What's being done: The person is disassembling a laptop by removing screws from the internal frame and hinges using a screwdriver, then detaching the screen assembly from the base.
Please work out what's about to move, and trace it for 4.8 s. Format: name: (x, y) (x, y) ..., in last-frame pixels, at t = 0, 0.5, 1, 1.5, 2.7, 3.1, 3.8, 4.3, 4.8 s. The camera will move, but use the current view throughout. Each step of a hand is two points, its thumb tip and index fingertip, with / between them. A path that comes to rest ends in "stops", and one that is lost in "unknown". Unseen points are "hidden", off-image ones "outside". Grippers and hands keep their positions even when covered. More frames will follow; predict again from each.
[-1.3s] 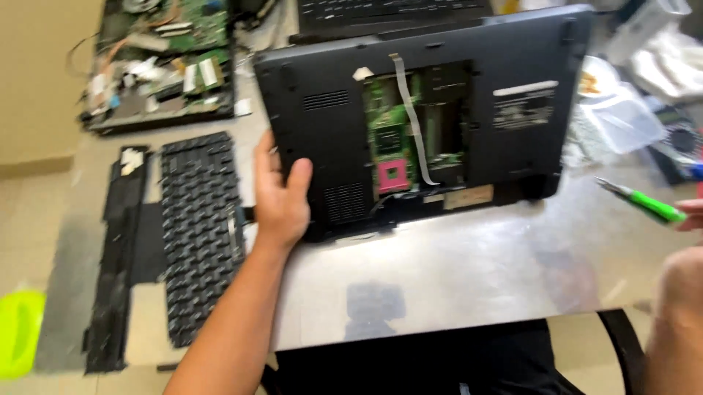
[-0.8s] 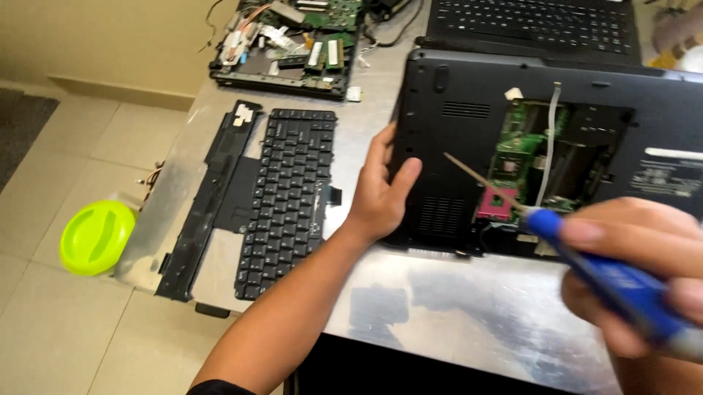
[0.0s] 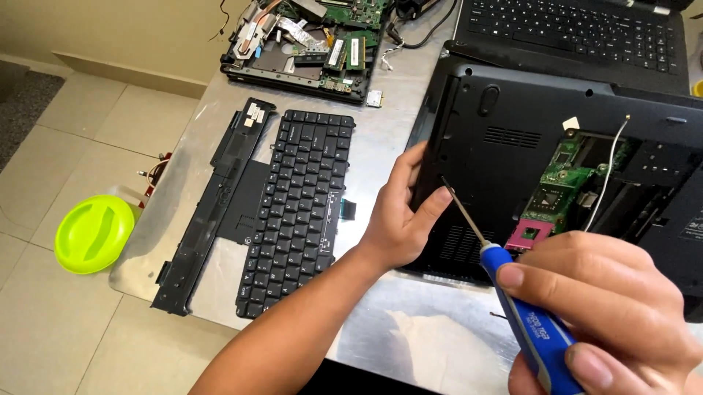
blue and grey screwdriver: (514, 291) (488, 282) (494, 279) (497, 286) (494, 285) (501, 283) (503, 283) (498, 277) (503, 283)
right hand: (524, 362)/(508, 268) (472, 352)/(535, 303) (465, 338)/(559, 363) (476, 351)/(585, 367) (473, 354)/(557, 338) (500, 349)/(563, 335) (488, 332)/(542, 376) (510, 338)/(535, 317) (478, 327)/(573, 394)

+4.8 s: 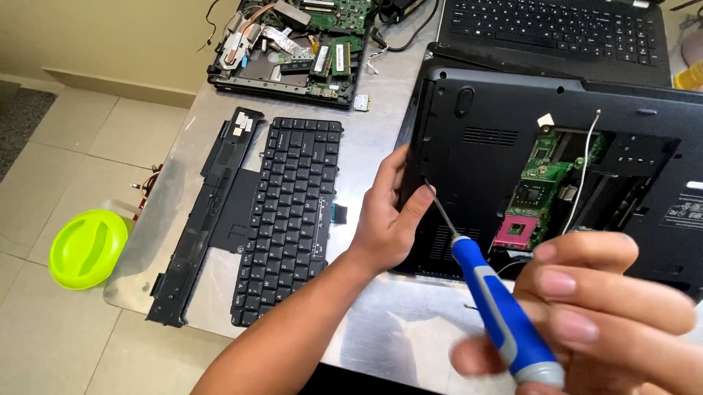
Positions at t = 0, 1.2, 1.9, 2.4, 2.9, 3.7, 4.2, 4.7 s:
black laptop with open bottom panel: (556, 181) (554, 180) (554, 180) (555, 180) (554, 178) (557, 178) (586, 192) (529, 179)
blue and grey screwdriver: (483, 282) (485, 267) (493, 267) (488, 267) (494, 260) (542, 265) outside outside
left hand: (429, 189)/(417, 145) (428, 187)/(414, 144) (427, 186)/(414, 144) (427, 188)/(415, 144) (428, 187)/(414, 144) (432, 188)/(419, 145) (423, 186)/(414, 147) (416, 182)/(397, 143)
right hand: (463, 326)/(548, 389) (490, 303)/(571, 377) (493, 332)/(568, 351) (500, 331)/(551, 360) (496, 310)/(572, 354) (565, 348)/(622, 283) unknown

